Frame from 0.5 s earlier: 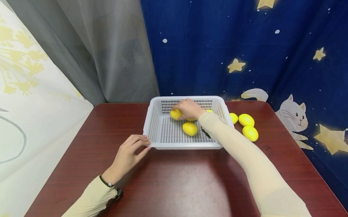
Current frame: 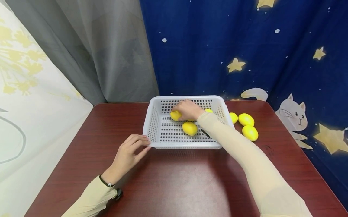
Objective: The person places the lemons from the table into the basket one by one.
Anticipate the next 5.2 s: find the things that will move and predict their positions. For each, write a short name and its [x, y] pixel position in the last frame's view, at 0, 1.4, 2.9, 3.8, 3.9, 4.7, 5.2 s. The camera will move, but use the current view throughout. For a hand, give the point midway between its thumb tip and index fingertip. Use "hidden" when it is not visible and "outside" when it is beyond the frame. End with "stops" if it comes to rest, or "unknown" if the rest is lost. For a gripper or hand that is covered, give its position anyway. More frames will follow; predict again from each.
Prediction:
right hand: [171, 116] [172, 117] [180, 111] [190, 108] [192, 107] [206, 103] [217, 100]

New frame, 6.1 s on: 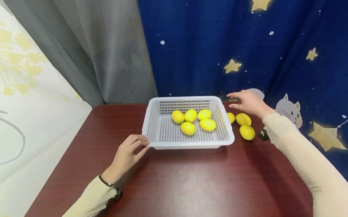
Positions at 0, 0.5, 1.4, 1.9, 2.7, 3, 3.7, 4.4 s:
right hand: [227, 102] [228, 106] [225, 116] [224, 118] [223, 119] [223, 119] [223, 116] [228, 113]

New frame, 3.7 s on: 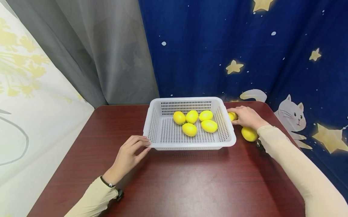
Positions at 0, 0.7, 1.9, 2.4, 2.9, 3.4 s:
yellow lemon: [232, 116] [234, 114] [238, 104] [235, 102] [228, 100] [218, 100]
right hand: [225, 117] [230, 114] [235, 105] [232, 102] [225, 101] [214, 101]

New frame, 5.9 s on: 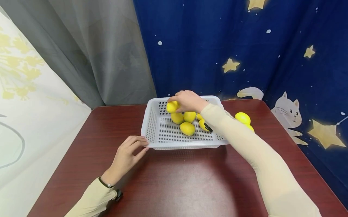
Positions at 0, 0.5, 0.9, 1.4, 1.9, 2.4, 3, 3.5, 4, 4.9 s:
yellow lemon: [173, 107] [169, 111] [167, 114] [166, 118] stops
right hand: [169, 108] [165, 111] [162, 115] [161, 119] [160, 120] [161, 120] [161, 121] [161, 120] [161, 120] [165, 110]

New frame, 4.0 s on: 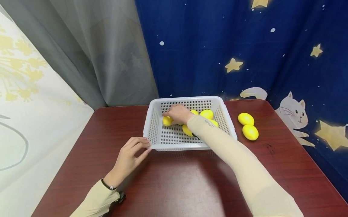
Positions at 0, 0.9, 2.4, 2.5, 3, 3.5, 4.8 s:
right hand: [163, 121] [167, 111] [192, 104] [194, 104] [204, 104] [211, 105] [230, 107]

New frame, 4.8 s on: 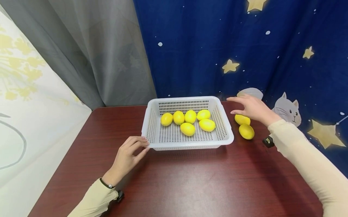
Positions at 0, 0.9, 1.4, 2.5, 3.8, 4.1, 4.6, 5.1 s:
yellow lemon: [243, 119] [243, 119] [243, 119] [242, 119] [242, 117] [243, 116] [244, 111] [245, 108]
right hand: [227, 107] [236, 112] [237, 116] [237, 116] [236, 115] [237, 115] [239, 110] [240, 107]

